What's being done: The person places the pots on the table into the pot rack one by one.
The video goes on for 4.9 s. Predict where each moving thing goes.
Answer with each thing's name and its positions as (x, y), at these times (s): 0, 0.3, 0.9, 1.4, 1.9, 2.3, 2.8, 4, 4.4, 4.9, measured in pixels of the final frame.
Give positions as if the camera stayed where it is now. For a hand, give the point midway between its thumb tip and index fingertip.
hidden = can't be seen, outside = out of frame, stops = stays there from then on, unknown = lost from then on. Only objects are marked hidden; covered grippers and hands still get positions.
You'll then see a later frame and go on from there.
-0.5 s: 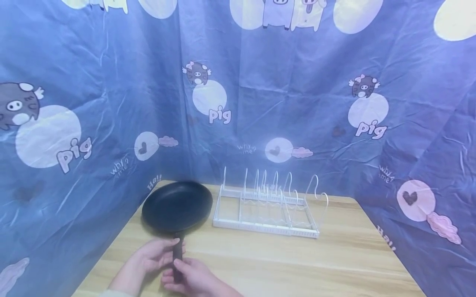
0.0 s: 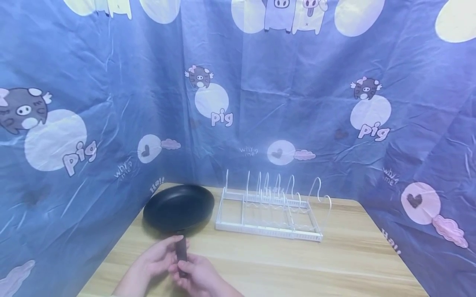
black frying pan: (179, 210) (177, 211) (171, 201) (170, 195) (167, 194) (170, 185) (180, 174) (224, 172) (232, 178) (236, 188)
left hand: (188, 242) (188, 241) (188, 236) (195, 236) (197, 237) (199, 234) (205, 229) (237, 229) (242, 234) (245, 239)
right hand: (176, 265) (178, 265) (179, 266) (193, 268) (198, 272) (199, 271) (203, 263) (231, 260) (237, 265) (238, 271)

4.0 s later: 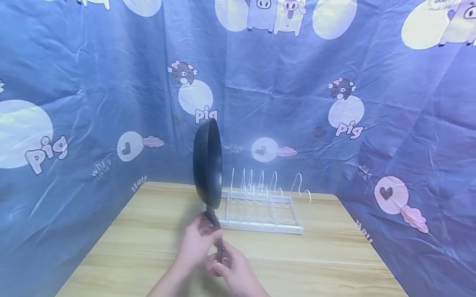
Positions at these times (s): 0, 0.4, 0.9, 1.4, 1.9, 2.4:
black frying pan: (207, 167) (216, 173) (220, 183) (220, 187) (220, 187) hidden
left hand: (222, 224) (226, 228) (229, 233) stops
right hand: (215, 254) (221, 258) (222, 265) (222, 267) (221, 269) unknown

